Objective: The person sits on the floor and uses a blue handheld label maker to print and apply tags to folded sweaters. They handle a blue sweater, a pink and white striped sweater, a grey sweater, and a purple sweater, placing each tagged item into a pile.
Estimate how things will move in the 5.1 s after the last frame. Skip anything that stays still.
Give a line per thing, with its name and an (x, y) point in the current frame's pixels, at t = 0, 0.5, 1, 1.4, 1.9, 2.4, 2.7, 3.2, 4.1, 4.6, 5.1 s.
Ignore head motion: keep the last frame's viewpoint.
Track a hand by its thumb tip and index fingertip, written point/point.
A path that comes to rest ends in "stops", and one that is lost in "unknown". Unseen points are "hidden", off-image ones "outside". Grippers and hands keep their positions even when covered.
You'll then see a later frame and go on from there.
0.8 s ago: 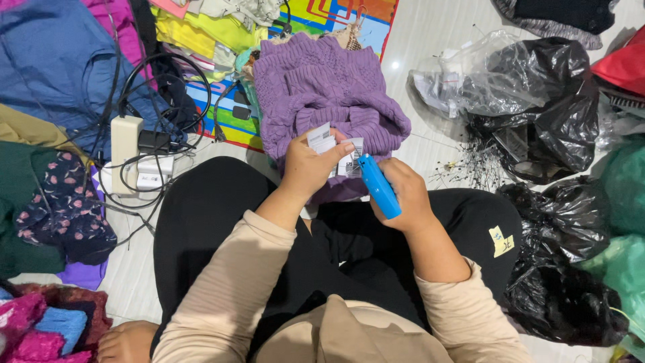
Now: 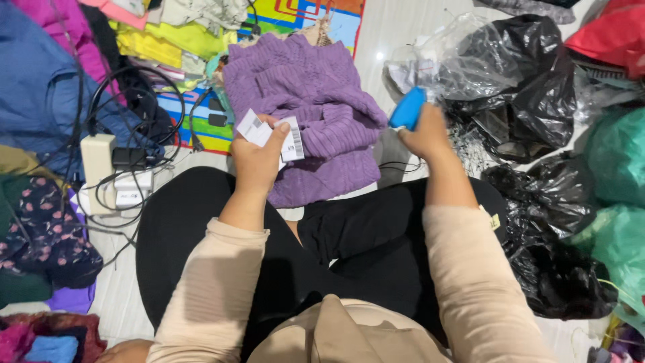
blue glue gun: (407, 109) (389, 125) stops
white barcode tag: (291, 139) (293, 143) (319, 166) (339, 184) (332, 153) (335, 160) (335, 159) (334, 167) (323, 149) (318, 141) (324, 161)
white paper tags: (254, 128) (260, 130) (345, 173) (339, 167) (298, 143) (316, 155) (301, 143) (298, 142) (315, 161) (287, 122) (312, 146)
left hand: (288, 128)/(279, 127) (292, 133)/(284, 130) (341, 169)/(349, 163) (344, 172)/(349, 167) (329, 142)/(324, 134) (334, 152)/(334, 143) (327, 145)/(325, 138) (320, 140)/(318, 134) (304, 166)/(309, 154) (302, 130)/(299, 120) (308, 147)/(315, 133)
right hand: (400, 132)/(416, 115) (422, 115)/(423, 111) (361, 146)/(362, 145) (397, 118)/(397, 121) (338, 145)/(342, 145) (336, 145)/(339, 147) (334, 147)/(334, 143) (328, 158)/(328, 160) (332, 169)/(331, 167) (324, 154)/(323, 155) (331, 135)/(325, 136)

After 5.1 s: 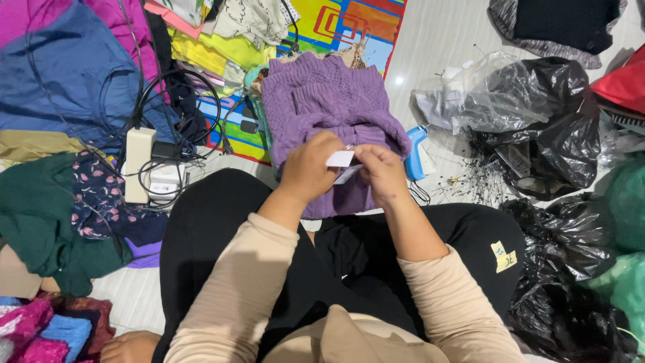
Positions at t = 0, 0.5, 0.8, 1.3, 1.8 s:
white barcode tag: (348, 174) (346, 137) (343, 133) (345, 143) (352, 145)
white paper tags: (340, 158) (330, 143) (325, 141) (323, 148) (332, 145)
left hand: (336, 159)/(345, 146) (341, 143)/(343, 143) (340, 136)/(340, 139) (340, 146)/(343, 142) (340, 147)/(342, 140)

